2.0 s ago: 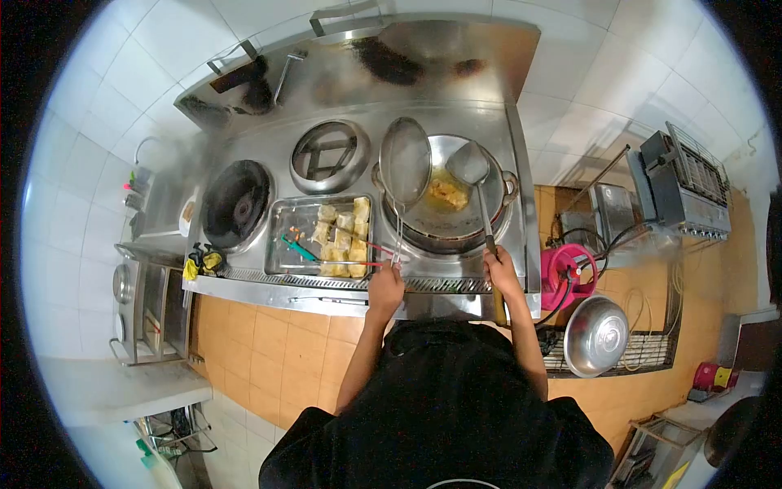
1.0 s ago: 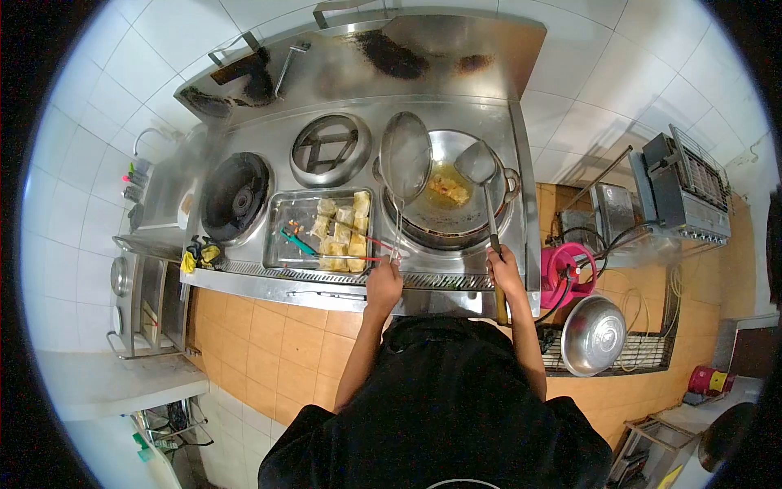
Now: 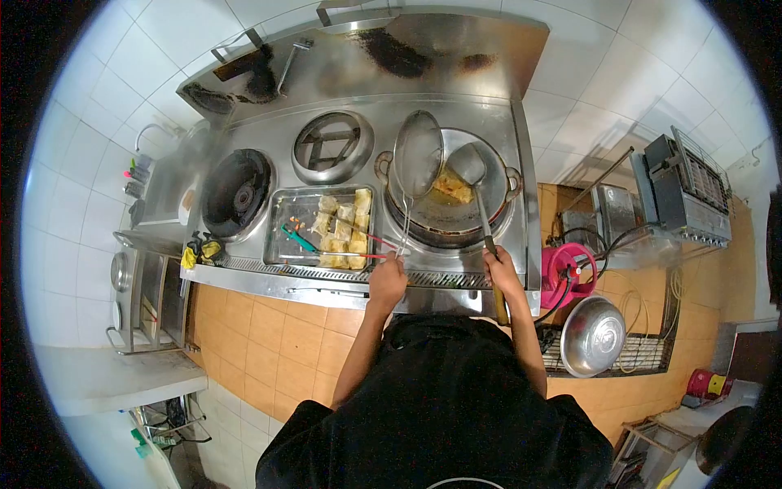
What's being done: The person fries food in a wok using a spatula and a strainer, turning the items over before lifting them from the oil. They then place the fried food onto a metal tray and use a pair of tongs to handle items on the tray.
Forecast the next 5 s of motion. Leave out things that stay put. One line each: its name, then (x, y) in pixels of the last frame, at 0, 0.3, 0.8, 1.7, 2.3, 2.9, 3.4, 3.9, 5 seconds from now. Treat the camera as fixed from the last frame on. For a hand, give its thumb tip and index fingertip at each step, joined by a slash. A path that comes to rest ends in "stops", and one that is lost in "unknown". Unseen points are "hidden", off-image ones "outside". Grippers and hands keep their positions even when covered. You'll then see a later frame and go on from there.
long metal spatula with wooden handle: (483, 214) (482, 215) (481, 215) (483, 213) (482, 213) (481, 212) (481, 214) (484, 213) (518, 199)
right hand: (483, 246)/(485, 252) (482, 247)/(483, 252) (483, 248)/(484, 254) (483, 247)/(485, 254) (483, 248)/(486, 255) (482, 247)/(483, 253) (482, 248)/(483, 253) (484, 248)/(486, 254) (545, 236)/(553, 225)

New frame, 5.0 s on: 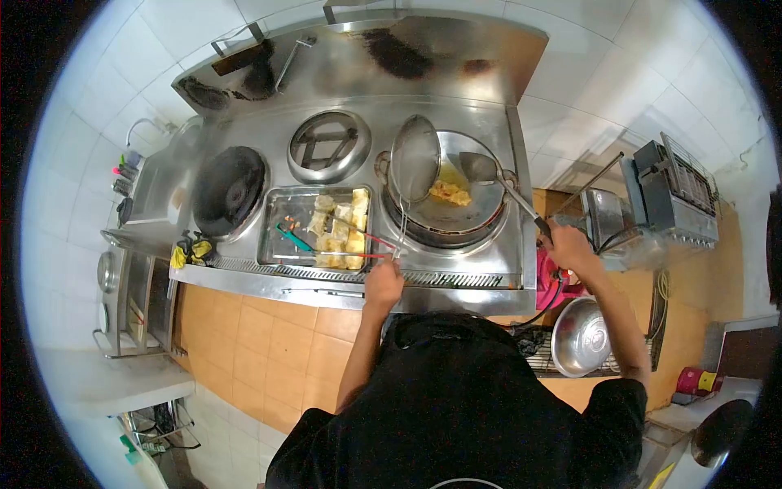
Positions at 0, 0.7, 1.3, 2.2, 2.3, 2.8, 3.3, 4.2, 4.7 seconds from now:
wire mesh strainer: (414, 166) (415, 165) (422, 163) (424, 165) (422, 163) (406, 149) (431, 158) (413, 161) (413, 163)
long metal spatula with wooden handle: (518, 199) (528, 173) (524, 171) (507, 176) (504, 179) (483, 194) (499, 190) (510, 156) (523, 152)
golden fried roll: (450, 193) (450, 193) (450, 193) (445, 182) (442, 179) (424, 170) (451, 171) (443, 170) (452, 177)
left hand: (397, 260)/(391, 260) (398, 260)/(392, 262) (399, 262)/(393, 264) (399, 262)/(394, 262) (396, 262)/(391, 263) (382, 253)/(375, 256) (396, 257)/(390, 256) (392, 261)/(387, 260) (391, 263)/(385, 263)
right hand: (544, 235)/(551, 225) (563, 172)/(567, 168) (541, 151)/(554, 149) (527, 160)/(536, 163) (528, 165)/(536, 169) (511, 193)/(502, 190) (528, 188)/(530, 187) (530, 148)/(531, 142) (544, 140)/(543, 128)

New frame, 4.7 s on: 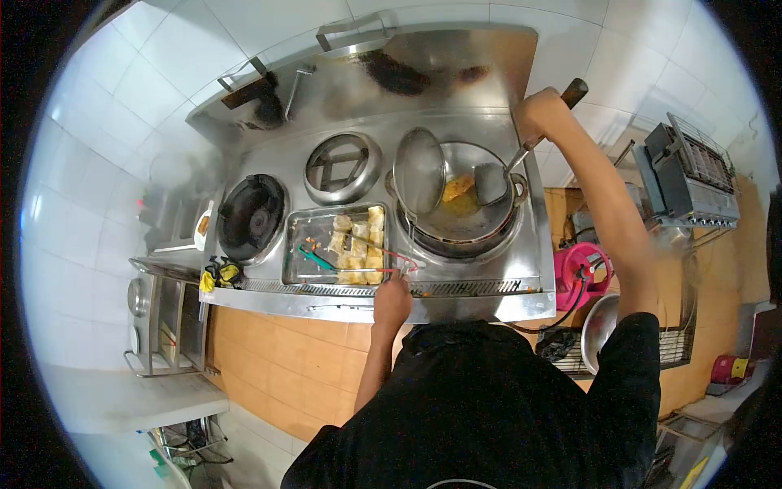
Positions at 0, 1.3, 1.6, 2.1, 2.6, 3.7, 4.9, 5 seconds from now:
wire mesh strainer: (418, 177) (406, 173) (413, 176) (432, 167) (426, 173) (443, 192) stops
long metal spatula with wooden handle: (520, 154) (499, 202) (515, 203) (520, 187) (504, 200) (539, 117) (514, 175) (514, 180)
golden fried roll: (458, 187) hidden (453, 188) (463, 190) (458, 187) (433, 179) stops
left hand: (405, 276)/(400, 276) (401, 272)/(397, 273) (400, 270)/(396, 270) (400, 258)/(395, 253) (402, 258)/(398, 254) (408, 262)/(409, 269) (418, 265)/(418, 272) (419, 264)/(419, 272)
right hand: (539, 140)/(538, 128) (529, 209)/(527, 204) (543, 207)/(547, 205) (541, 180)/(539, 174) (533, 194)/(535, 193) (529, 174)/(530, 174) (547, 198)/(548, 191) (545, 202)/(545, 196)

